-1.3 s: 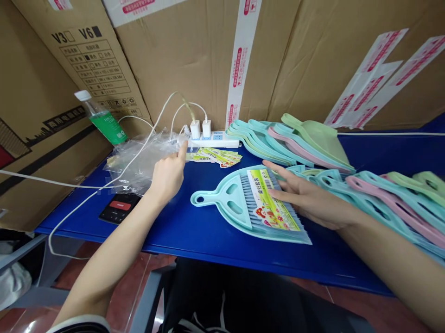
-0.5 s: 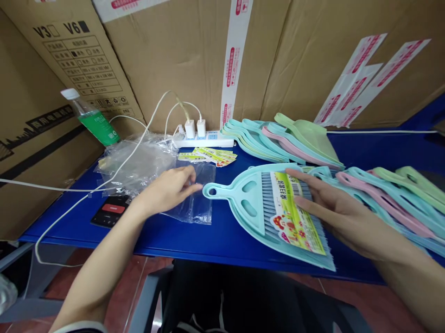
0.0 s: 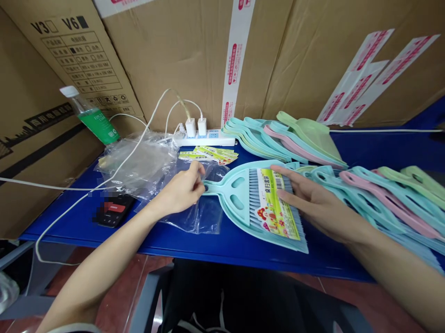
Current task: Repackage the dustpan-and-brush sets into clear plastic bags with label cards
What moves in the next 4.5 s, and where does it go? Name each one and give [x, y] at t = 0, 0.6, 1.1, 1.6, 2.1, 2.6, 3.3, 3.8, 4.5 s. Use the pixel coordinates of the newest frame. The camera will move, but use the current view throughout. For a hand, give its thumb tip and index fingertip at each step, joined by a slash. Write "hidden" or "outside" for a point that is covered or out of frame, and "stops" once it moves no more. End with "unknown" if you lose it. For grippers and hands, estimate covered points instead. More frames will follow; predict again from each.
light blue dustpan-and-brush set with label card: [254, 201] [236, 200] [239, 194] [234, 196] [222, 195] [214, 195] [209, 195] [214, 197] [214, 195]
clear plastic bag: [196, 205] [197, 204] [198, 198] [201, 204] [209, 204] [217, 204] [217, 204] [224, 204] [223, 203]
left hand: [198, 187]/[203, 179] [217, 185]/[218, 175] [173, 179]/[175, 189] [182, 182]/[182, 188] [170, 179]/[177, 180] [163, 177]/[174, 179] [182, 172]/[188, 172] [188, 178]/[189, 179] [189, 178]/[190, 180]
right hand: [271, 187]/[262, 166] [248, 186]/[241, 167] [251, 182]/[247, 165] [249, 184]/[244, 168] [247, 189]/[240, 173] [251, 192]/[244, 174] [252, 196]/[242, 185] [248, 187]/[238, 180] [236, 178]/[227, 169]

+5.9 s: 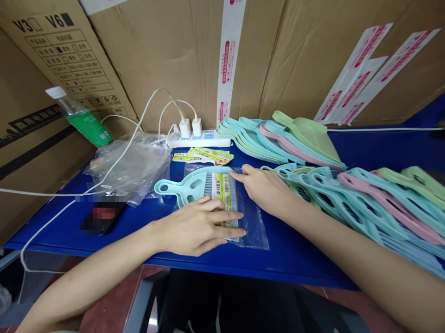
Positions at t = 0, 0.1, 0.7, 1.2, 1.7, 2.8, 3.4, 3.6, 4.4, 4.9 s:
light blue dustpan-and-brush set with label card: [207, 191] [207, 191] [210, 191] [215, 191] [218, 190] [217, 189] [221, 189] stops
left hand: [228, 242]/[245, 235] [228, 242]/[244, 235] [211, 239]/[238, 250] [186, 232]/[215, 256] [212, 226]/[216, 224] [209, 218]/[210, 221] [215, 216]/[209, 222] [216, 215]/[211, 221] [220, 211]/[214, 216] [213, 208]/[215, 214]
right hand: [247, 178]/[230, 177] [246, 179]/[230, 176] [240, 179]/[238, 183] [263, 191]/[248, 191] [266, 204]/[256, 209] [250, 201]/[258, 211] [255, 207]/[267, 214] [258, 206]/[270, 214] [253, 211]/[264, 213] [253, 214]/[263, 213]

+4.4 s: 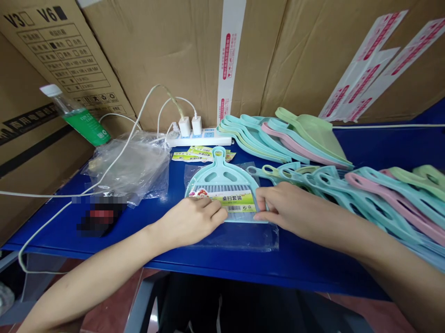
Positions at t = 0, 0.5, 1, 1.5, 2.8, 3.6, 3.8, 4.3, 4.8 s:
clear plastic bag: [228, 205] [228, 206] [227, 206] [228, 203] [228, 202] [225, 193] stops
left hand: [220, 213]/[215, 218] [213, 209]/[215, 216] [208, 219]/[205, 223] [204, 214]/[204, 219] [198, 228]/[198, 227] [202, 214]/[196, 227] [201, 216]/[198, 226] [193, 216]/[197, 223] [201, 210]/[197, 218]
right hand: [255, 212]/[266, 214] [255, 215]/[266, 214] [256, 216]/[267, 214] [260, 213]/[268, 212] [256, 216]/[256, 228] [250, 232]/[246, 223] [253, 214]/[247, 224] [257, 211]/[246, 221] [251, 210]/[252, 223]

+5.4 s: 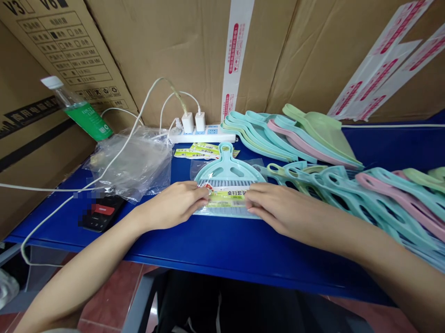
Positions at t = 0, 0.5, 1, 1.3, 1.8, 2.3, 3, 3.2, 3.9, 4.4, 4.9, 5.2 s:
left hand: [207, 200]/[204, 207] [207, 199]/[203, 205] [208, 196]/[205, 204] [208, 196]/[203, 203] [202, 193]/[206, 196] [197, 196]/[222, 201] [205, 199]/[230, 201] [207, 201]/[227, 203] [199, 199]/[225, 199] [199, 199]/[220, 199] [186, 188]/[205, 198] [177, 184]/[199, 199]
right hand: [247, 202]/[251, 217] [252, 202]/[254, 211] [252, 200]/[250, 206] [254, 198]/[248, 204] [259, 201]/[250, 203] [269, 197]/[253, 203] [270, 194]/[260, 200] [255, 204]/[239, 209] [260, 204]/[230, 203] [263, 204]/[239, 207] [279, 198]/[256, 207] [287, 198]/[266, 207]

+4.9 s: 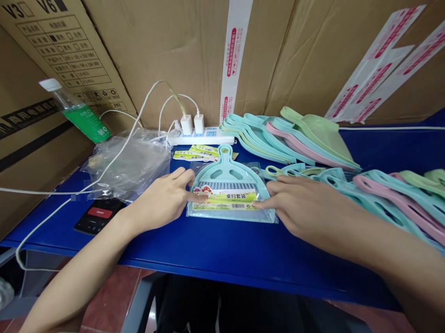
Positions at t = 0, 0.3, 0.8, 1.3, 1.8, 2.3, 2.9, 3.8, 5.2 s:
light blue dustpan-and-brush set with label card: [227, 187] [228, 186] [227, 186] [226, 186] [227, 185] [226, 185] [226, 185] [226, 186] [242, 190]
clear plastic bag: [229, 192] [229, 192] [228, 191] [227, 192] [228, 191] [227, 190] [228, 191] [228, 191] [245, 195]
left hand: [185, 191]/[204, 200] [176, 187]/[198, 202] [198, 198]/[196, 202] [191, 196]/[192, 194] [186, 194]/[192, 191] [205, 194]/[209, 197] [208, 201]/[211, 202] [205, 205]/[214, 205] [209, 204]/[220, 189]
right hand: [278, 201]/[255, 210] [286, 201]/[265, 209] [263, 193]/[269, 207] [267, 196]/[263, 200] [270, 193]/[267, 199] [248, 197]/[244, 207] [259, 193]/[246, 200] [261, 193]/[244, 201] [251, 201]/[247, 169]

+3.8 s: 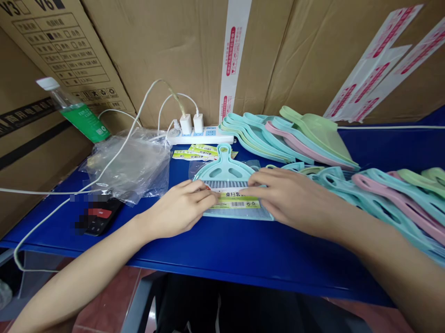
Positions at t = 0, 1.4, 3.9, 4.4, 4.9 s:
light blue dustpan-and-brush set with label card: [226, 185] [242, 189] hidden hidden hidden
clear plastic bag: [227, 191] [245, 195] hidden hidden hidden
light green dustpan: [319, 131] [319, 131] [300, 120] [297, 120] [304, 120]
left hand: [205, 204]/[214, 205] [209, 203]/[220, 189] [277, 137]/[280, 141] [281, 135]/[269, 141] [280, 131]/[269, 140]
right hand: [261, 192]/[243, 200] [251, 200]/[247, 168] unknown

